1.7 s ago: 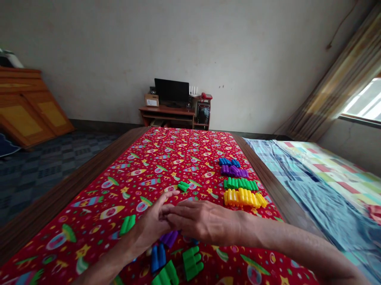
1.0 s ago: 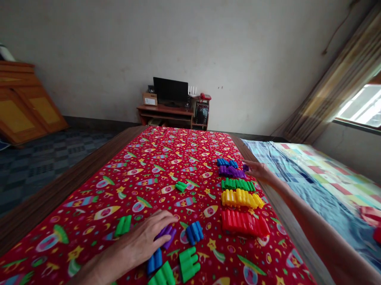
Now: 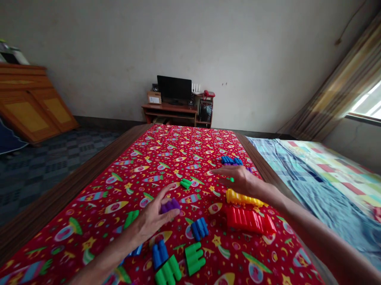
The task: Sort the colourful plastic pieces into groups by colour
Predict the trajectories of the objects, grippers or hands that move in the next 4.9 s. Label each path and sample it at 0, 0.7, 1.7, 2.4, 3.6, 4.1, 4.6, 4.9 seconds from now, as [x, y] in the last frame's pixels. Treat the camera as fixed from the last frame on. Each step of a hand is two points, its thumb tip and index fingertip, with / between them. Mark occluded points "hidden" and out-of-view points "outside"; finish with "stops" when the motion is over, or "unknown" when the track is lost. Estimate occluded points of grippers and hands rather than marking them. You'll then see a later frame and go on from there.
purple plastic piece: [170, 207] [196, 197] [239, 167] [237, 165] hidden hidden hidden hidden
small purple plastic piece: hidden hidden hidden hidden [186, 196] [187, 193] [236, 155] [245, 165]
blue plastic piece: hidden hidden hidden hidden [175, 204] [177, 198] [170, 193] [171, 195]
blue three-prong plastic piece: [199, 229] [199, 229] [199, 229] [199, 229] [202, 209] [193, 206] stops
left hand: [178, 208]/[174, 184] [184, 217]/[177, 185] [181, 212]/[185, 209] [176, 209]/[184, 206] [181, 203]/[187, 193] [187, 197]/[185, 192] [177, 192]/[179, 186] [176, 194]/[180, 190]
right hand: [220, 181]/[212, 176] [202, 201]/[193, 197] [242, 169]/[234, 162] [236, 167]/[231, 161] [211, 205]/[210, 209] [190, 199]/[187, 195] [236, 158]/[236, 161] [245, 162]/[249, 169]

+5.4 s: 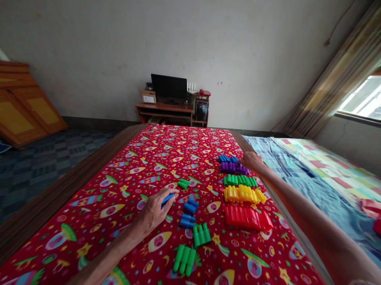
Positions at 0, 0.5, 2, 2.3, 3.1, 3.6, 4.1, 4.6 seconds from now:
blue plastic piece: [168, 199] [170, 195] [231, 156] [233, 158] stops
green plastic piece: hidden hidden [165, 200] [165, 202] [181, 200] [184, 197] [203, 186] [252, 179]
left hand: [174, 196]/[178, 194] [172, 194]/[169, 178] [163, 205]/[169, 195] [167, 203]/[172, 194] [185, 204]/[184, 181] [185, 196]/[182, 199] [188, 203]/[188, 203] [151, 221]/[161, 202]
right hand: [240, 159]/[243, 160] [223, 164]/[223, 169] [235, 157]/[226, 153] [231, 152]/[225, 147] [188, 207]/[181, 207] [190, 206]/[192, 202] [207, 191]/[203, 184] [256, 183]/[249, 177]

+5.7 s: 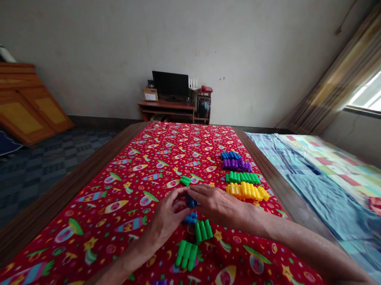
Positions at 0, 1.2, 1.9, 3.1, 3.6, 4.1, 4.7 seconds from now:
blue plastic piece: [192, 201] [240, 157] stops
left hand: [192, 208]/[190, 191] [172, 193]/[174, 192] stops

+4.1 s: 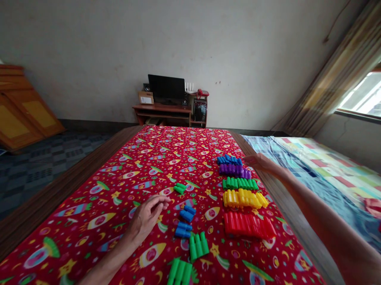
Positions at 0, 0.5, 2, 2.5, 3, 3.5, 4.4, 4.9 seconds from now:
purple plastic piece: hidden hidden hidden hidden hidden [188, 184] [212, 170] [212, 168]
left hand: [165, 203]/[168, 202] [164, 203]/[168, 203] [165, 203]/[169, 203] [164, 203]/[168, 203] [168, 199]/[172, 190] [191, 185]/[193, 183] [210, 175]/[216, 165] [214, 173]/[215, 165]
right hand: [244, 165]/[240, 163] [245, 175]/[242, 174] unknown

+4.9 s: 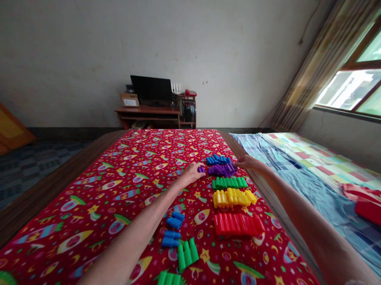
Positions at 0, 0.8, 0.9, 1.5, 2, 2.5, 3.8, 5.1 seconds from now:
purple plastic piece: [201, 169] [201, 167] [200, 167] [203, 170] [206, 170] [204, 170] [209, 169] [210, 170]
row of purple plastic pieces: [223, 170] [223, 171] [223, 171] [213, 172] [220, 171] stops
left hand: [204, 174]/[204, 166] [208, 171]/[206, 169] [209, 169]/[207, 168] [204, 169]/[205, 167] [203, 166]/[205, 163] [202, 175]/[205, 166] [209, 175]/[212, 163] [154, 196]/[160, 190]
right hand: [233, 164]/[241, 170] [234, 165]/[235, 167] [235, 159]/[235, 163] [209, 167]/[212, 174] [219, 160]/[221, 163] [230, 175]/[235, 172] [230, 167]/[231, 168] unknown

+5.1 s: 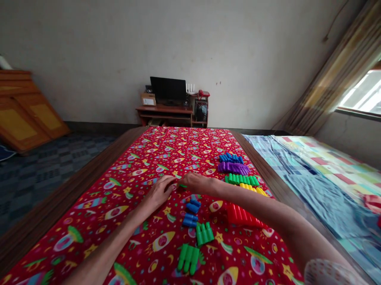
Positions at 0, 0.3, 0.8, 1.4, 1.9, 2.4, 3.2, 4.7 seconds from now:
small green plastic piece: hidden [190, 184] [225, 167] [250, 177] [248, 176] [246, 176] [236, 175] [237, 178]
left hand: [174, 184]/[178, 180] [175, 186]/[180, 183] [175, 186]/[180, 184] [194, 192]/[202, 188] [188, 197]/[194, 196] stops

